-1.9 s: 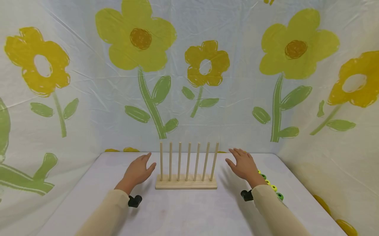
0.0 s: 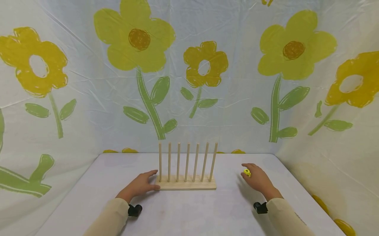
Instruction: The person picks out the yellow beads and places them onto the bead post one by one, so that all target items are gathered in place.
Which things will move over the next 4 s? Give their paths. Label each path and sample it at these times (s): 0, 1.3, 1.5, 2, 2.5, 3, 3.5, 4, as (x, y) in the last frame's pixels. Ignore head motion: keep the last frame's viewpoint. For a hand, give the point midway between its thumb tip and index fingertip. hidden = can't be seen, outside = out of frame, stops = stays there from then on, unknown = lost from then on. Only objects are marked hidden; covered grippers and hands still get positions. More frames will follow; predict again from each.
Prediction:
yellow bead: (247, 173) (246, 174) (246, 174) (246, 172) (238, 165) (234, 158) (231, 150) (226, 141)
right hand: (244, 171) (248, 178) (248, 177) (246, 174) (238, 166) (234, 158) (231, 150) (226, 142)

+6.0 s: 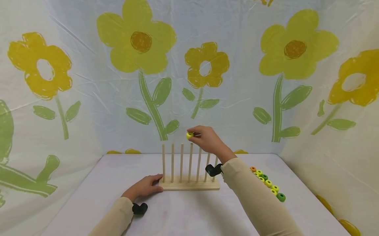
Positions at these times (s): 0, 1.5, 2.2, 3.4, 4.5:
yellow bead: (189, 135) (167, 139) (163, 141) (164, 181) (164, 181)
right hand: (188, 136) (166, 140) (161, 142) (163, 143) (189, 138)

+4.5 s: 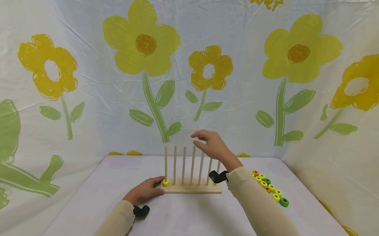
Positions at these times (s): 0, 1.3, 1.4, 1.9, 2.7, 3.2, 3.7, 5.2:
right hand: (193, 141) (228, 141) (230, 142) (237, 151) (244, 163) (246, 169) (249, 173) (248, 178)

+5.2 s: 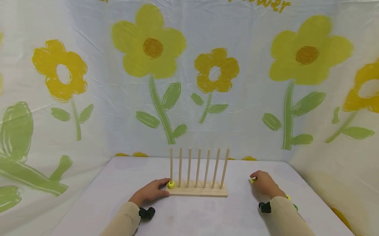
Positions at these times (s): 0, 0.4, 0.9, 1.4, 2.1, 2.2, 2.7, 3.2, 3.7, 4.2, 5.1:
yellow bead: (253, 180) (251, 182) (250, 182) (247, 179) (242, 175) (241, 175) (237, 174) (235, 172) (230, 171) (225, 167) (213, 156)
right hand: (255, 182) (253, 184) (252, 184) (248, 181) (241, 177) (240, 176) (236, 175) (234, 173) (230, 173) (225, 170) (213, 158)

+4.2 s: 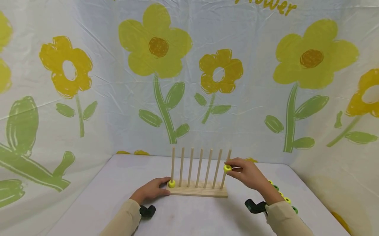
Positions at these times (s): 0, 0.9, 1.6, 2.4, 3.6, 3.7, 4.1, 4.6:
yellow bead: (227, 168) (216, 156) (206, 150) (194, 145) (179, 143) (178, 143) (175, 144) (174, 146)
right hand: (226, 170) (216, 158) (205, 151) (194, 146) (178, 144) (177, 144) (174, 144) (173, 147)

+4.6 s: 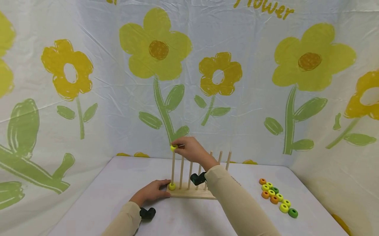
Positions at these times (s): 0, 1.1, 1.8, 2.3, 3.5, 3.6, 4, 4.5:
yellow bead: (174, 147) (172, 183) stops
right hand: (173, 148) (174, 150) (188, 146) (202, 144) (230, 146) (231, 148) (235, 155) (242, 164)

